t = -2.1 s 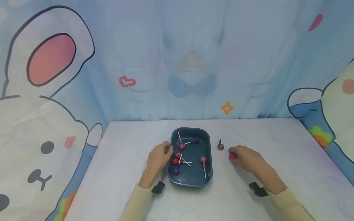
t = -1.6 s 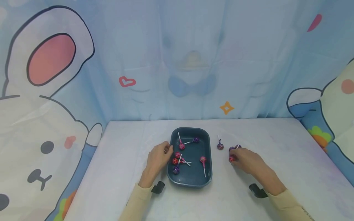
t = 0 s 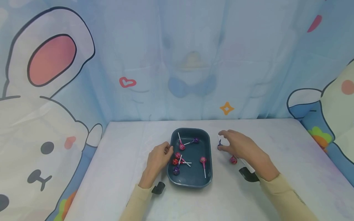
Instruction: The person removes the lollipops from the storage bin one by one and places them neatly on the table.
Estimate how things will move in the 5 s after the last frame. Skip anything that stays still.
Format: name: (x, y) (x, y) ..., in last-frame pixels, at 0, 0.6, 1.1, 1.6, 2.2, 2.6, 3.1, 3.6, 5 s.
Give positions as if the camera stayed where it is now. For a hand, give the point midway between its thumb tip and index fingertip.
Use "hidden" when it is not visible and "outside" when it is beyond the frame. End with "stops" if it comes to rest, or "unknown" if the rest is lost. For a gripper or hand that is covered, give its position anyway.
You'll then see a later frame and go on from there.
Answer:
pink lollipop: (178, 155) (178, 155) (178, 155) (178, 155) (178, 155) (178, 155) (178, 156) hidden (179, 146)
right hand: (227, 141) (218, 140) (211, 140) (203, 142) (194, 144) (190, 148) (188, 153) (187, 153) (189, 147)

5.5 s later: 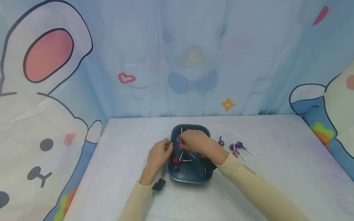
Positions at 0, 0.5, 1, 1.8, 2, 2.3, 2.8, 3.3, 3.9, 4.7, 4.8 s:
pink lollipop: (181, 144) (189, 145) (197, 145) (211, 143) (214, 144) (221, 145) (234, 150) (244, 153) (247, 155) stops
right hand: (191, 146) (198, 146) (206, 146) (219, 145) (224, 145) (229, 147) (241, 151) (252, 153) (255, 156) (252, 144) (249, 144)

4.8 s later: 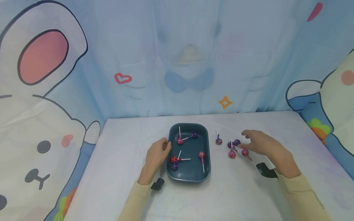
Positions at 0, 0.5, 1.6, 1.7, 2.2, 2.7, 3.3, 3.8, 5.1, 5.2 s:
right hand: (247, 141) (240, 139) (225, 134) (224, 134) (218, 134) (211, 136) (204, 139) (195, 144) (204, 153) (205, 153)

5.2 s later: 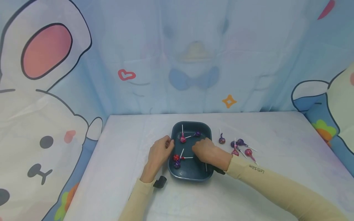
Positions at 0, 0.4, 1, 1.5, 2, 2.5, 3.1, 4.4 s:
pink lollipop: (205, 155) (204, 155) (198, 154) (197, 151) (204, 144) (216, 139) (232, 140) (253, 142)
right hand: (208, 152) (208, 151) (205, 152) (204, 146) (213, 144) (224, 140) (239, 141) (259, 142)

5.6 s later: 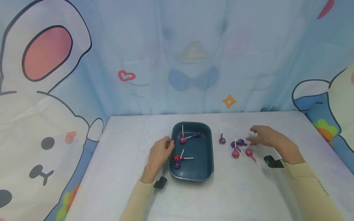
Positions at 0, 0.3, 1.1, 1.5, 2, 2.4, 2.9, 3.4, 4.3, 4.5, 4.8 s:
pink lollipop: (183, 140) (183, 140) (183, 140) (183, 140) (183, 140) (183, 140) (183, 140) (182, 139) (186, 134) (187, 133) (191, 132)
right hand: (255, 134) (250, 129) (233, 124) (222, 124) (207, 129) (199, 134) (194, 139) (193, 139) (198, 135) (199, 135) (202, 134)

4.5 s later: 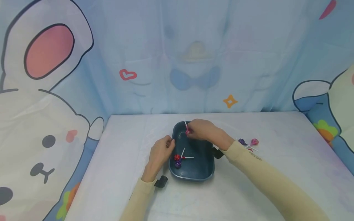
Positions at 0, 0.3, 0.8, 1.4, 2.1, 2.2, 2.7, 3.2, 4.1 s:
pink lollipop: (188, 132) (192, 131) (203, 130) (221, 131) (246, 139) (249, 140) (257, 143) (260, 149) (261, 151)
right hand: (200, 134) (203, 134) (213, 133) (230, 133) (253, 141) (256, 142) (264, 147) (268, 151) (268, 153)

